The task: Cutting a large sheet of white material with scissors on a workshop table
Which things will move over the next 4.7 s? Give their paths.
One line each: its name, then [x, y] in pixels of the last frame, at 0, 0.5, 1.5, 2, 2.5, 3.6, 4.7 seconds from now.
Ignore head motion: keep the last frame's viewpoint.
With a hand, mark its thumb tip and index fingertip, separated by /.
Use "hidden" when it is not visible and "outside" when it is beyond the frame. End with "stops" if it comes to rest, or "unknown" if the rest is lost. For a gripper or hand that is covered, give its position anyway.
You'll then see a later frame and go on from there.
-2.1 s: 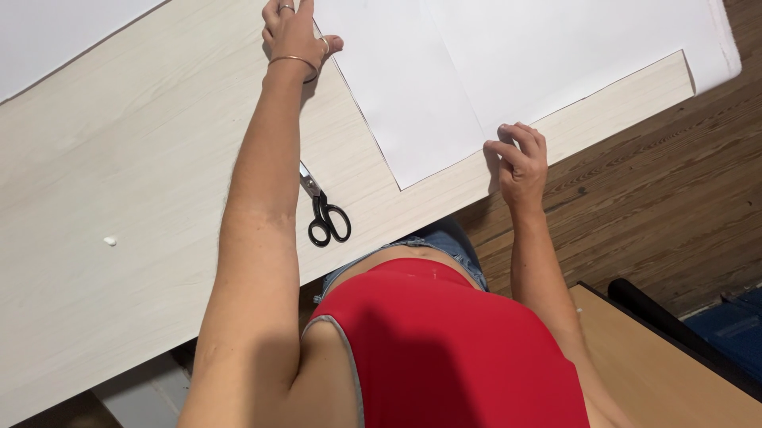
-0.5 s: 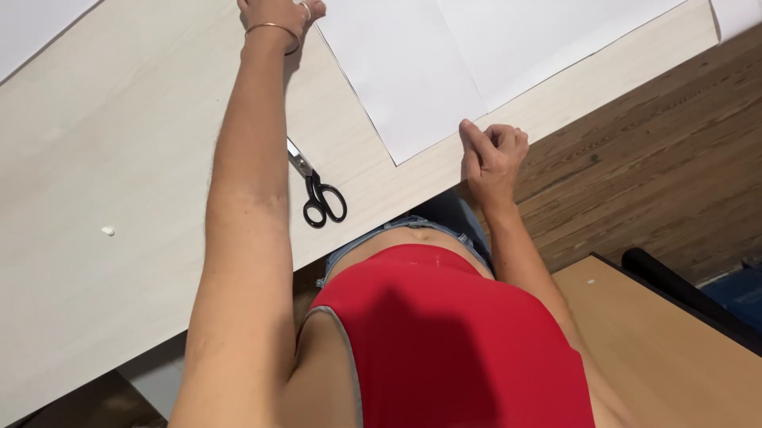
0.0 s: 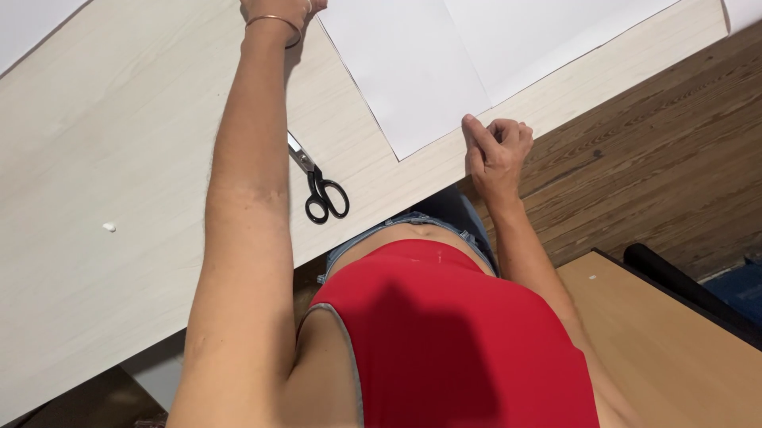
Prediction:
small white piece of tailor's chalk: [109, 227] [109, 227] [109, 227] [109, 227] hidden [410, 110] outside
right hand: [474, 134]/[466, 118] [480, 138]/[467, 118] [482, 138]/[466, 120] [478, 136]/[466, 123] [431, 122]/[417, 107] [455, 122]/[450, 103] outside

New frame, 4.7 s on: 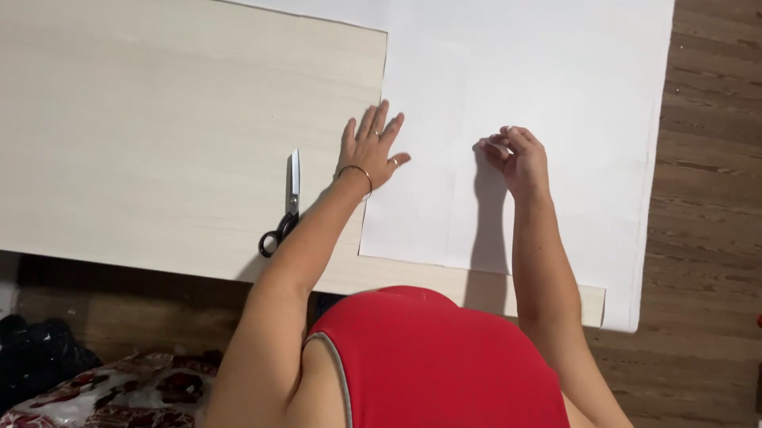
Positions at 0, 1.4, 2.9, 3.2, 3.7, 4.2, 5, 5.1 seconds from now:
small white piece of tailor's chalk: [501, 136] [494, 178] [474, 272] [467, 272] [446, 247] [450, 270] hidden hidden
left hand: [410, 157]/[401, 119] [408, 158]/[394, 119] [362, 235]/[366, 200] [418, 236]/[424, 200] [438, 256]/[455, 222] [439, 257]/[457, 220] [443, 248]/[454, 202] [443, 249]/[454, 202]
right hand: [511, 130]/[505, 133] [499, 176]/[491, 176] [474, 266]/[477, 254] [470, 270]/[466, 259] [452, 243]/[448, 236] [455, 268]/[452, 260] [443, 241]/[447, 237] [443, 237]/[447, 234]

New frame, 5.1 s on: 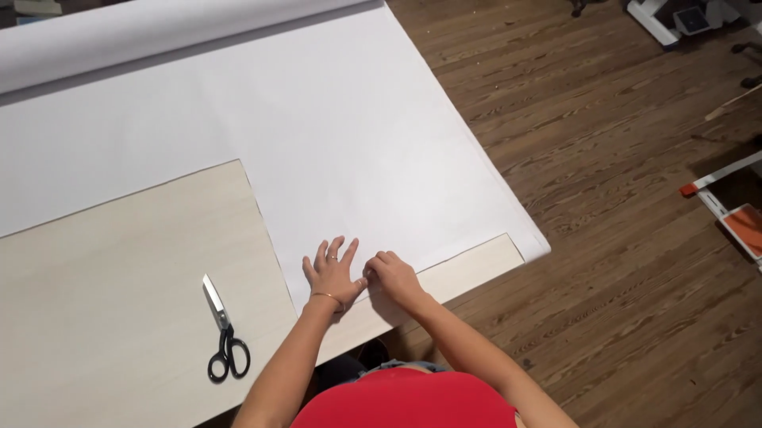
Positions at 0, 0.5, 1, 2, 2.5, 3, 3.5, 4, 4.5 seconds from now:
left hand: [367, 282]/[356, 243] [364, 280]/[355, 239] [367, 279]/[355, 238] [369, 281]/[346, 238] [359, 281]/[346, 235] [361, 278]/[347, 233] [359, 278]/[343, 233] [345, 241]/[344, 216] [351, 253]/[342, 212]
right hand: [369, 275]/[370, 270] [362, 248]/[361, 247] [369, 276]/[371, 266] [351, 233]/[353, 233] [365, 269]/[362, 256] [358, 251]/[359, 249] [352, 239]/[354, 238] [353, 241]/[352, 243] [349, 226]/[348, 228]

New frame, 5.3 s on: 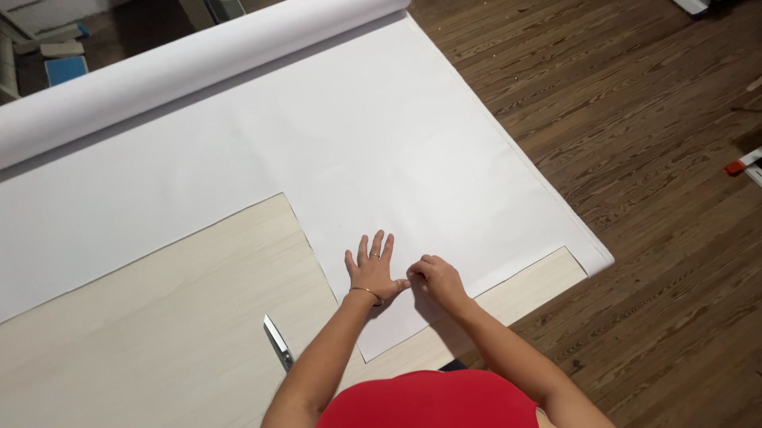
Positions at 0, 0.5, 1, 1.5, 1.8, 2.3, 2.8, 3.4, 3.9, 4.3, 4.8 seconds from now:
left hand: [412, 285]/[391, 238] [404, 284]/[388, 237] [410, 283]/[387, 237] [409, 283]/[387, 237] [403, 285]/[387, 238] [402, 283]/[388, 234] [399, 281]/[386, 234] [396, 273]/[384, 233] [392, 261]/[384, 228] stops
right hand: [415, 276]/[414, 273] [397, 244]/[396, 243] [412, 271]/[412, 267] [414, 268]/[408, 260] [403, 268]/[397, 264] [397, 251]/[396, 250] [398, 255]/[397, 251] [393, 244]/[394, 243] stops

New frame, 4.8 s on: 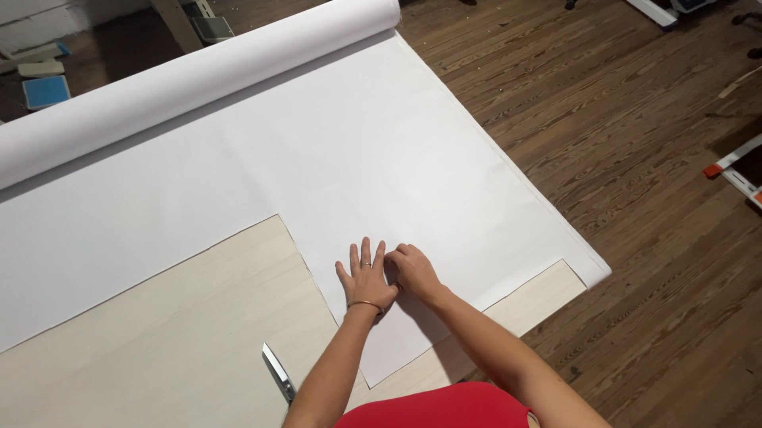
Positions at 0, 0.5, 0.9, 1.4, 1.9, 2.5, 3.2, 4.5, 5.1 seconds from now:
right hand: [395, 262]/[390, 262] [396, 260]/[391, 257] [398, 269]/[393, 264] [388, 250]/[385, 251] [393, 274]/[394, 268] [397, 277]/[392, 265] [401, 277]/[399, 273] [394, 265]/[392, 264] [386, 254]/[386, 253]

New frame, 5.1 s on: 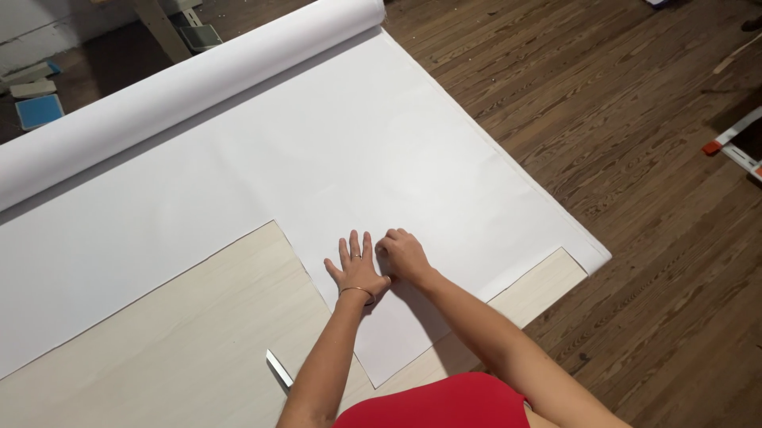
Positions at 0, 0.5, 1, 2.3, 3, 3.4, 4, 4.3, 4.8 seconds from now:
left hand: [388, 281]/[366, 236] [392, 279]/[365, 234] [374, 251]/[366, 228] [381, 264]/[359, 223] [379, 265]/[359, 223] [383, 263]/[357, 223] [376, 255]/[359, 222] [366, 234]/[357, 216] [368, 240]/[355, 209]
right hand: [382, 249]/[381, 248] [392, 268]/[389, 263] [386, 265]/[385, 270] [373, 229]/[370, 229] [378, 237]/[375, 236] [365, 219]/[364, 221] [379, 242]/[381, 243] [382, 242]/[380, 243] [376, 236]/[375, 235]

